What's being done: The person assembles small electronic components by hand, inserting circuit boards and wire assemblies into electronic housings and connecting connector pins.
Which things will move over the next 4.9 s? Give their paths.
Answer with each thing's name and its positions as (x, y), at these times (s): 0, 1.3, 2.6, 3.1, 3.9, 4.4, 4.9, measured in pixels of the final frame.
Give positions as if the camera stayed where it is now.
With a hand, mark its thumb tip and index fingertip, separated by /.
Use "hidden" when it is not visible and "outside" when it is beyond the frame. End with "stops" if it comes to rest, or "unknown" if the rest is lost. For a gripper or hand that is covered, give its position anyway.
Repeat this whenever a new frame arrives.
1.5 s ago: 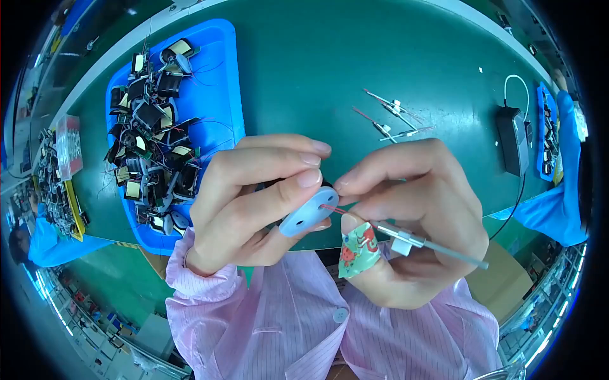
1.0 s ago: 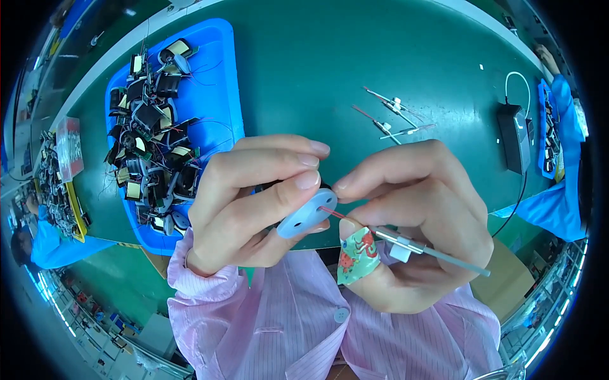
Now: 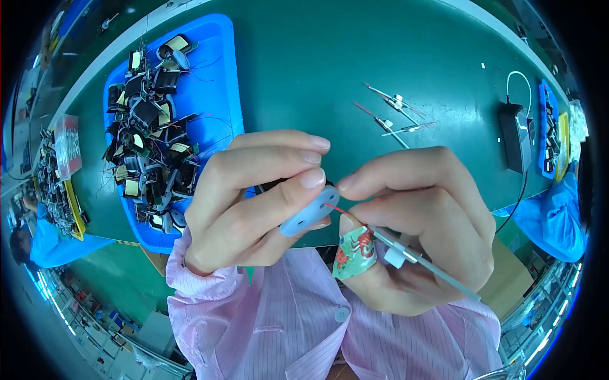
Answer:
black electronic module with grey cap: (306, 206) (304, 181) (303, 165) (310, 122) hidden hidden hidden
metal rod with red wires: (402, 250) (358, 180) (340, 168) (355, 119) hidden hidden hidden
black electronic module with grey cap: (166, 81) (166, 81) (166, 81) (166, 81) (183, 94) (204, 112) (258, 175)
metal rod with red wires: (394, 104) (394, 104) (394, 104) (394, 104) (394, 104) (392, 107) (342, 190)
left hand: (331, 201)/(325, 173) (320, 183)/(322, 147) (316, 179)/(310, 144) (318, 172)/(301, 89) (186, 94)/(158, 84) (207, 123)/(195, 78) (317, 181)/(316, 164)
right hand: (341, 212)/(362, 210) (391, 192)/(384, 171) (347, 177)/(357, 167) (381, 134)/(364, 117) (393, 7)/(392, 7) (398, 109)/(400, 99) (355, 190)/(355, 174)

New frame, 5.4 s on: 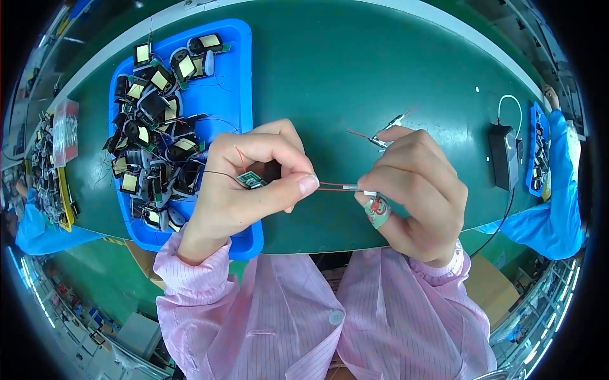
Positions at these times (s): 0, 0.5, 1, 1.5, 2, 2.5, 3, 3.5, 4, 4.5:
black electronic module with grey cap: (262, 176) (263, 183) (269, 184) (289, 134) (295, 162) (309, 174) (319, 160) (330, 180) (333, 181) (335, 181)
metal rod with red wires: (360, 188) (378, 181) (377, 174) (407, 153) (379, 181) (416, 168) (412, 186) (435, 199) (428, 221) (416, 216)
left hand: (312, 181)/(307, 186) (316, 182)/(318, 181) (316, 181)/(321, 178) (295, 167)/(305, 93) (310, 166)/(294, 114) (304, 164)/(301, 147) (303, 187)/(303, 129) (329, 190)/(328, 163) unknown
right hand: (361, 190)/(368, 181) (337, 202)/(340, 176) (342, 190)/(340, 172) (391, 160)/(383, 145) (354, 211)/(345, 193) (389, 185)/(382, 166) (372, 216)/(375, 186) (392, 205)/(401, 195) (376, 215)/(394, 205) (368, 201)/(384, 187)

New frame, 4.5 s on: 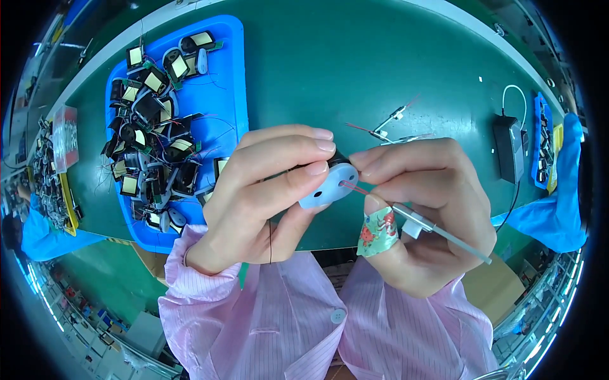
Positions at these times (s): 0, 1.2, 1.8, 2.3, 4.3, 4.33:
black electronic module with grey cap: (329, 181) (329, 179) (317, 179) (308, 179) hidden hidden
metal rod with red wires: (417, 219) (405, 224) (391, 173) (370, 170) hidden hidden
left hand: (323, 187)/(332, 167) (313, 185)/(333, 165) (334, 217)/(339, 141) (332, 214)/(322, 152) (210, 86)/(193, 63) (205, 83)/(188, 59)
right hand: (366, 201)/(383, 186) (355, 195)/(379, 180) (348, 218)/(381, 139) (390, 174)/(389, 161) outside outside

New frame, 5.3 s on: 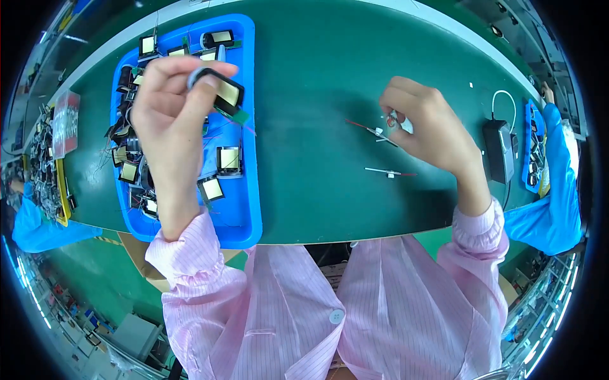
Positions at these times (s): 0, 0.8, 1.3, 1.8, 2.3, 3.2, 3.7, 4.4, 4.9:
black electronic module with grey cap: (219, 93) (274, 156) (280, 158) (283, 163) (279, 167) (296, 139) (290, 133) (326, 137) (317, 163)
metal rod with red wires: (395, 118) (354, 137) (360, 130) (362, 133) (372, 136) (397, 108) (395, 103) (403, 125) (392, 160)
left hand: (207, 79)/(201, 61) (320, 160)/(322, 156) (322, 159)/(322, 154) (319, 160)/(319, 156) (316, 164)/(318, 160) (310, 149)/(318, 118) (290, 108)/(308, 109) (326, 150)/(329, 115) (321, 160)/(312, 137)
right hand: (404, 124)/(395, 112) (363, 142)/(364, 122) (368, 130)/(372, 115) (339, 160)/(335, 141) (343, 159)/(342, 144) (379, 124)/(367, 118) (382, 112)/(368, 107) (368, 137)/(372, 130) (351, 168)/(358, 147)

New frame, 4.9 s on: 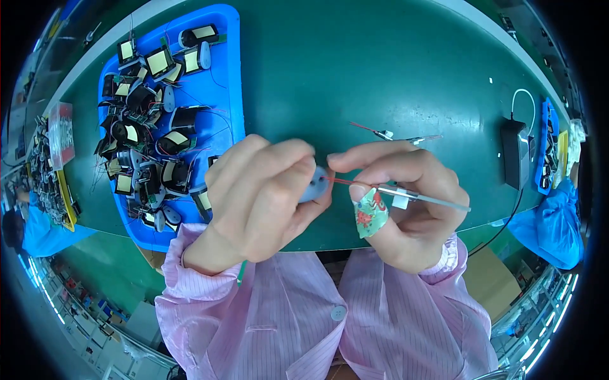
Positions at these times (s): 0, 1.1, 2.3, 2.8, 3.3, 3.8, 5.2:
black electronic module with grey cap: (314, 183) (321, 160) (321, 161) (325, 163) (327, 160) (328, 162) (320, 191)
metal rod with red wires: (401, 194) (415, 178) (398, 210) (395, 216) (391, 213) (387, 224) (358, 182)
left hand: (320, 176)/(306, 158) (311, 173)/(309, 154) (310, 180)/(309, 158) (314, 178)/(312, 158) (313, 180)/(312, 159) (315, 180)/(315, 161) (333, 208)/(340, 161)
right hand: (352, 195)/(362, 173) (366, 180)/(378, 163) (356, 192)/(369, 174) (360, 185)/(371, 173) (361, 177)/(371, 172) (360, 177)/(372, 177) (378, 192)/(372, 169)

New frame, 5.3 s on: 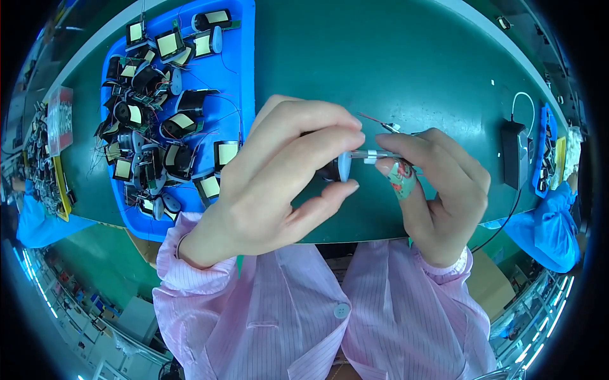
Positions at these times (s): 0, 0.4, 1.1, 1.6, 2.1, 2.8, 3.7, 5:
black electronic module with grey cap: (333, 167) (321, 175) (322, 164) (328, 156) (321, 157) hidden hidden hidden
metal rod with red wires: (371, 155) (371, 160) (364, 173) (360, 163) (359, 165) outside hidden hidden
black electronic module with grey cap: (191, 102) (191, 102) (191, 102) (191, 102) (191, 102) hidden (213, 101) (280, 168)
metal rod with red wires: (391, 128) (391, 128) (391, 128) (391, 128) (391, 128) (391, 128) (403, 158) (394, 163)
left hand: (343, 185)/(355, 137) (346, 198)/(355, 147) (342, 193)/(354, 143) (344, 181)/(351, 143) (337, 178)/(347, 141) (211, 109)/(195, 83) (170, 99)/(235, 57) (323, 170)/(327, 167)
right hand: (394, 166)/(389, 146) (405, 176)/(388, 149) (393, 185)/(380, 166) (390, 189)/(379, 175) (399, 187)/(380, 172) outside (409, 158)/(412, 149) (343, 189)/(348, 159)

